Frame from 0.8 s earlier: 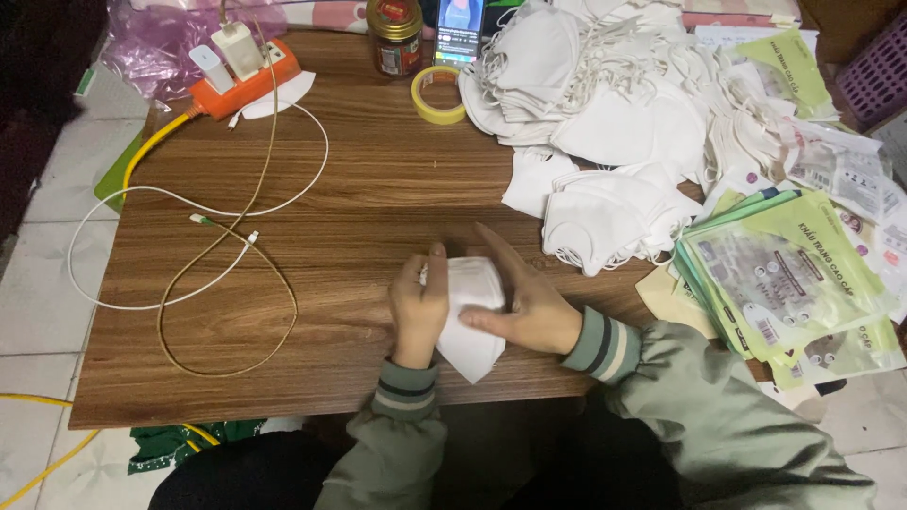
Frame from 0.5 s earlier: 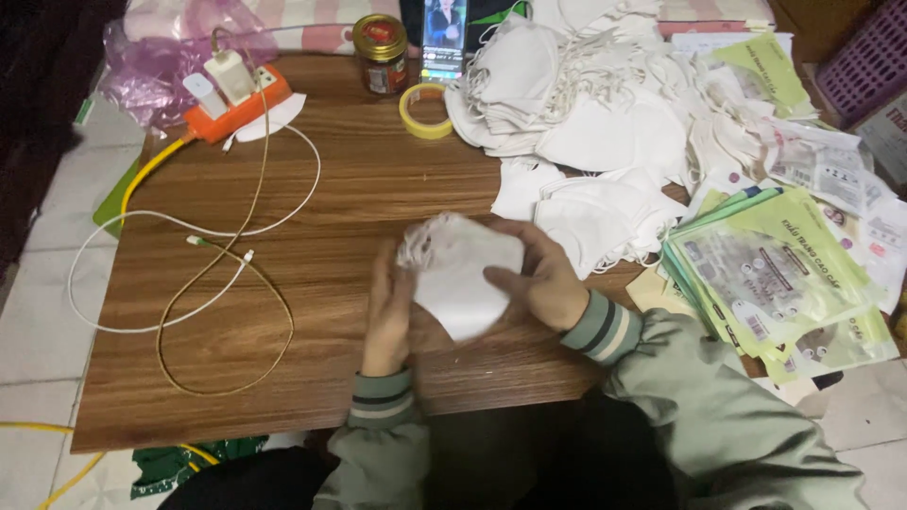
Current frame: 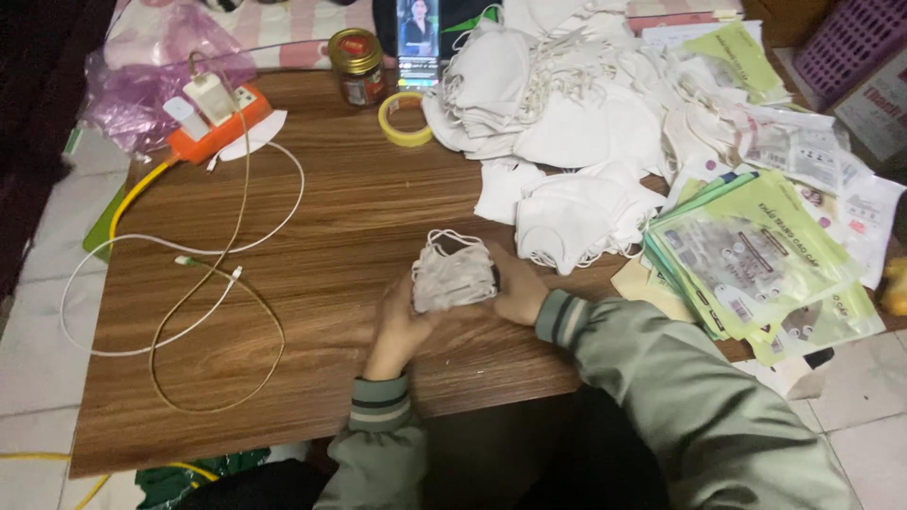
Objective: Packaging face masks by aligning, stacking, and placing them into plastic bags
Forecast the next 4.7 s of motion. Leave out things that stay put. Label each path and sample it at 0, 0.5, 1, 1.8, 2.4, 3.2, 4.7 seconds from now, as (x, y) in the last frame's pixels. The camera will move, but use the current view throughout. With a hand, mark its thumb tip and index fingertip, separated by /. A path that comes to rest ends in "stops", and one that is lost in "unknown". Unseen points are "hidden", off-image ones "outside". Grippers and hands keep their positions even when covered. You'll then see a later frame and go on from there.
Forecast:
stack of white face masks: (453, 275) (429, 266) (338, 259) (206, 308) (474, 299) (523, 241) (448, 295)
light green plastic mask bag: (754, 255) (754, 255) (764, 250) (400, 309) (392, 306) (395, 300) (451, 303)
left hand: (448, 310)/(428, 268) (444, 292)/(414, 256) (368, 265)/(362, 261) (252, 304)/(229, 301) (477, 321)/(462, 285) (436, 301)/(429, 282) (508, 330)/(510, 305)
right hand: (477, 304)/(470, 246) (509, 270)/(516, 227) (680, 278)/(681, 244) (394, 245)/(400, 244) (473, 290)/(458, 279) (523, 234)/(524, 215) (457, 291)/(473, 279)

